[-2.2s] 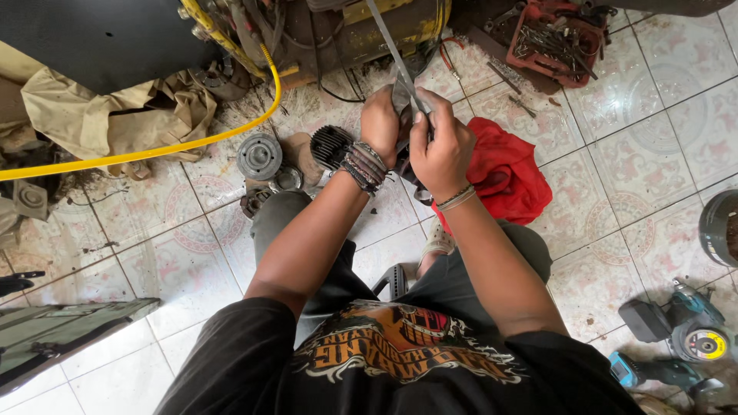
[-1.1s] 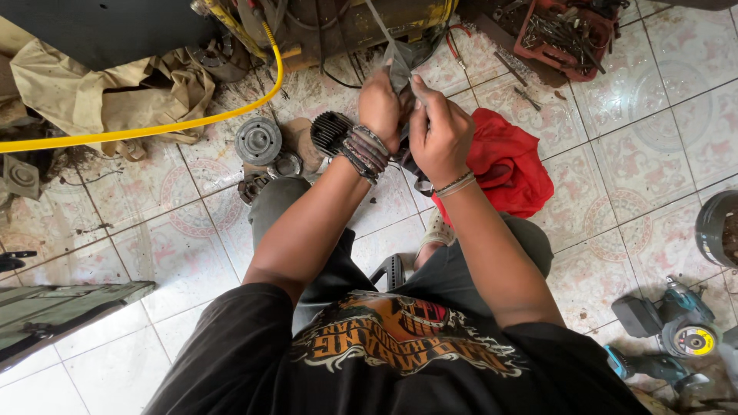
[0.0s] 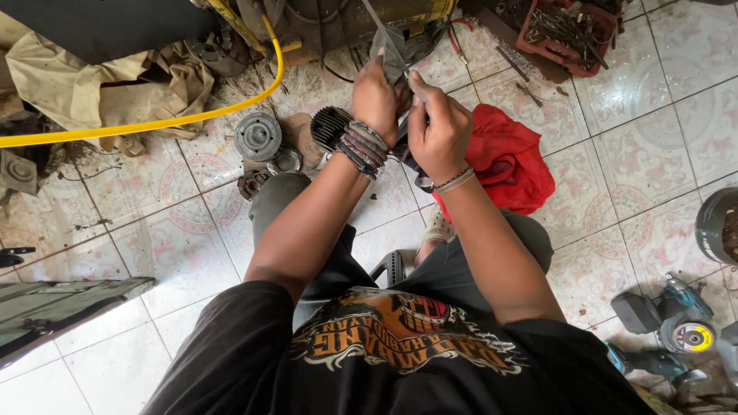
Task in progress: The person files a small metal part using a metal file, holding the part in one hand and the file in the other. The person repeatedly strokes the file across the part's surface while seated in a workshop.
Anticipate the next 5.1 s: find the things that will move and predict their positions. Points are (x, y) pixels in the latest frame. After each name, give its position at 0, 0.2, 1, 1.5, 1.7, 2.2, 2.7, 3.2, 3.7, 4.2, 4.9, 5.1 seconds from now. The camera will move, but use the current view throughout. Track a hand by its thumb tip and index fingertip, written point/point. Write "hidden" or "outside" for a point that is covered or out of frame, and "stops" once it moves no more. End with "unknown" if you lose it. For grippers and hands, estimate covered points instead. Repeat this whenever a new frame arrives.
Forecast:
long flat metal file: (384, 30) (370, 34) (367, 31) (379, 31) (372, 27) (384, 35) (374, 29) (382, 31) (367, 13) (353, 12) (358, 26) (374, 28)
curved gray metal part: (389, 55) (366, 42) (367, 42) (383, 56) (376, 47) (386, 56) (378, 53) (387, 59) (381, 52) (368, 47) (362, 41) (384, 56)
left hand: (394, 77)/(392, 66) (373, 65)/(378, 60) (378, 51)/(378, 59) (392, 71)/(389, 68) (377, 65)/(391, 64) (392, 84)/(385, 51) (387, 83)/(383, 71) (396, 74)/(391, 66) (400, 87)/(378, 57) (401, 68)/(382, 59) (375, 73)/(377, 56) (399, 74)/(384, 51)

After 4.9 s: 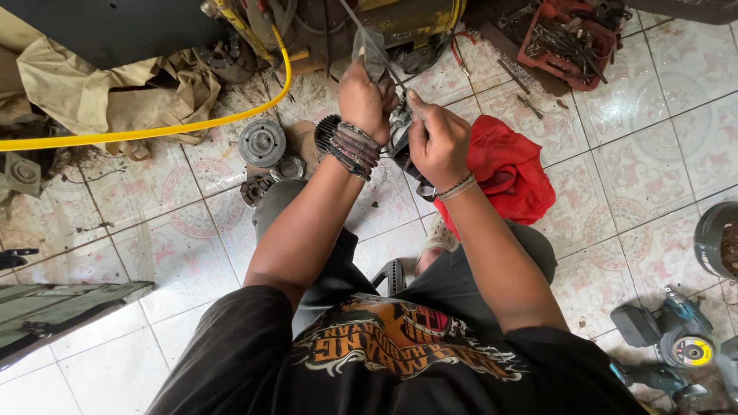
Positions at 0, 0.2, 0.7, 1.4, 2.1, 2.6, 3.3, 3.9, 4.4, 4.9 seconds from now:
long flat metal file: (369, 39) (384, 42) (383, 46) (390, 43) (391, 44) (402, 47) (401, 46) (391, 43) (399, 45) (385, 42)
curved gray metal part: (370, 53) (391, 68) (383, 63) (391, 67) (387, 64) (405, 72) (407, 69) (394, 64) (404, 70) (386, 56)
left hand: (382, 85)/(385, 69) (405, 86)/(391, 64) (388, 90)/(385, 70) (398, 90)/(397, 83) (394, 90)/(394, 70) (399, 68)/(414, 81) (401, 65)/(415, 79) (396, 72)/(401, 82) (402, 71)/(413, 89) (382, 58)/(391, 80)
right hand: (419, 111)/(411, 93) (421, 103)/(415, 86) (420, 107)/(415, 90) (424, 102)/(420, 87) (423, 104)/(420, 88) (429, 99)/(425, 84) (432, 100)/(428, 84) (428, 105)/(424, 90) stops

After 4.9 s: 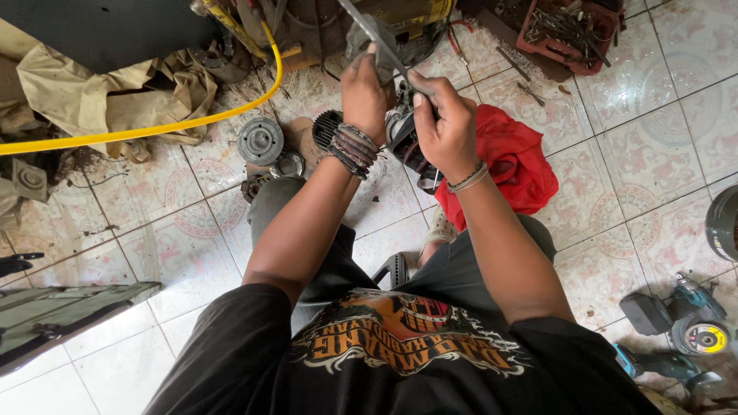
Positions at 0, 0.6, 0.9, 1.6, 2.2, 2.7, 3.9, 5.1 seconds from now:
long flat metal file: (371, 32) (384, 36) (385, 38) (371, 16) (365, 16) (370, 24) (385, 31) (392, 36)
curved gray metal part: (376, 47) (395, 61) (395, 64) (397, 62) (393, 57) (384, 45) (401, 61) (397, 60)
left hand: (372, 50)/(383, 71) (394, 61)/(408, 72) (400, 77)/(403, 71) (406, 87)/(399, 62) (404, 82)/(390, 58) (382, 55)/(393, 72) (399, 56)/(410, 75) (396, 65)/(405, 75)

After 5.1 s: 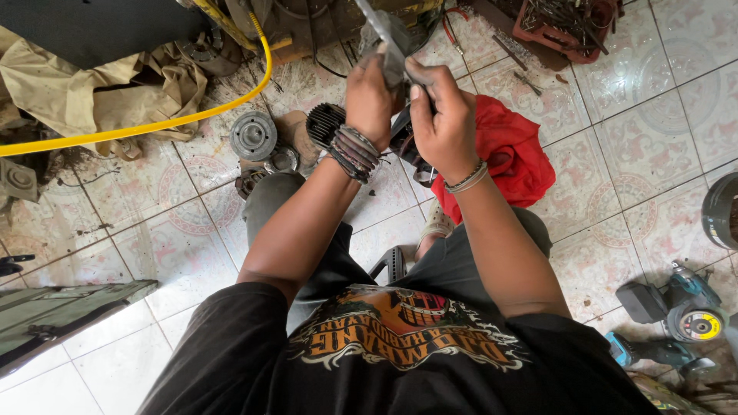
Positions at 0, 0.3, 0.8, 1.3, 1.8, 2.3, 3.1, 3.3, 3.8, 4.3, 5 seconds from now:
long flat metal file: (383, 30) (380, 30) (361, 29) (370, 32) (373, 34) (370, 35) (376, 31) (370, 33) (383, 35) (379, 31) (451, 39)
curved gray metal part: (390, 54) (393, 56) (359, 33) (379, 46) (377, 42) (368, 38) (386, 50) (370, 39) (391, 52) (398, 63) (398, 39)
left hand: (388, 59)/(398, 69) (390, 71)/(405, 69) (364, 57)/(376, 52) (382, 78)/(388, 56) (376, 69)/(380, 51) (359, 39)/(376, 54) (382, 55)/(396, 51) (362, 38)/(376, 60) (383, 45)/(396, 61) (391, 56)/(394, 81) (393, 50)/(389, 71)
right hand: (416, 89)/(410, 70) (415, 83)/(409, 65) (410, 95)/(404, 78) (406, 83)/(400, 64) (407, 89)/(400, 71) (406, 90)/(401, 74) (407, 81)/(401, 62) (412, 95)/(408, 80) (412, 80)/(406, 63) (419, 87)/(412, 69) (458, 79)/(456, 44)

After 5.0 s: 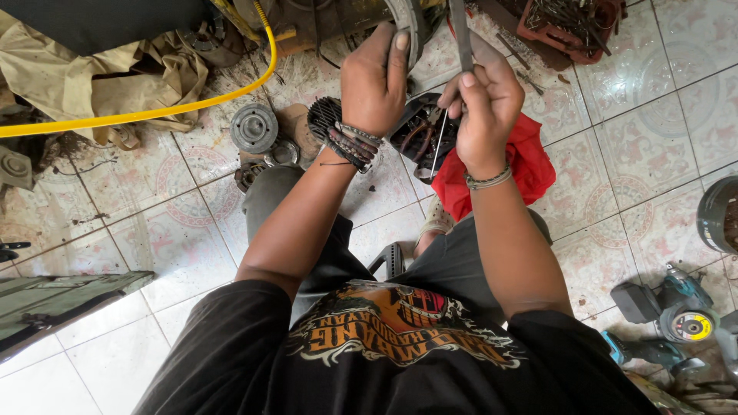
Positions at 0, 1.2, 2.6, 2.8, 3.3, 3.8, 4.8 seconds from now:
long flat metal file: (460, 30) (458, 34) (388, 21) (389, 22) (389, 18) (375, 22) (376, 25)
curved gray metal part: (407, 28) (405, 37) (391, 38) (388, 32) (394, 45) (374, 36) (373, 42)
left hand: (402, 38)/(396, 61) (395, 29)/(413, 48) (384, 28)/(394, 66) (380, 23)/(389, 60) (387, 43)/(402, 65) (363, 27)/(374, 69) (379, 68)/(367, 30)
right hand: (466, 71)/(464, 35) (460, 77)/(461, 52) (427, 86)/(423, 49) (425, 86)/(422, 51) (419, 76)/(426, 94) (408, 79)/(417, 94) (404, 74)/(412, 87)

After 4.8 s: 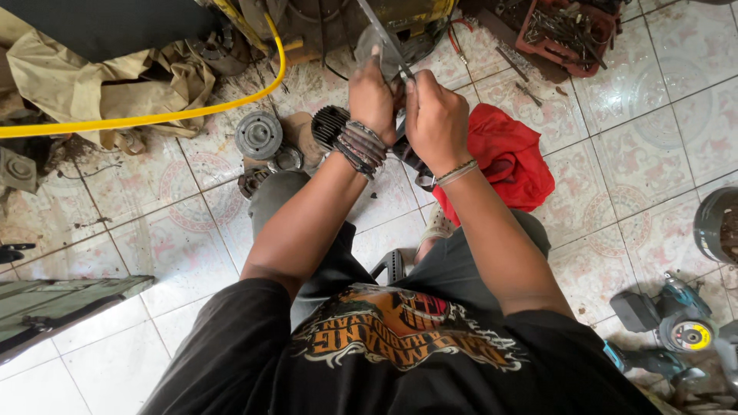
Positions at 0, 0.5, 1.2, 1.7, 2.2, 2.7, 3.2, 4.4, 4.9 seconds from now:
long flat metal file: (384, 36) (366, 29) (387, 37) (396, 38) (389, 39) (397, 32) stops
curved gray metal part: (379, 53) (359, 40) (373, 36) (395, 50) (376, 39) (404, 54) (387, 44) (385, 39) (394, 46)
left hand: (384, 78)/(374, 41) (360, 58)/(364, 27) (366, 32)/(383, 55) (387, 43)/(398, 65) (381, 52)/(382, 63) (396, 50)/(405, 70) (379, 38)/(396, 56) (378, 41)/(400, 52) (387, 40)/(399, 64)
right hand: (410, 82)/(418, 95) (410, 96)/(420, 110) (417, 87)/(425, 103) (417, 79)/(423, 90) (417, 85)/(426, 102) (419, 75)/(429, 92) (418, 82)/(421, 93) (422, 83)/(431, 99) (418, 76)/(425, 93)

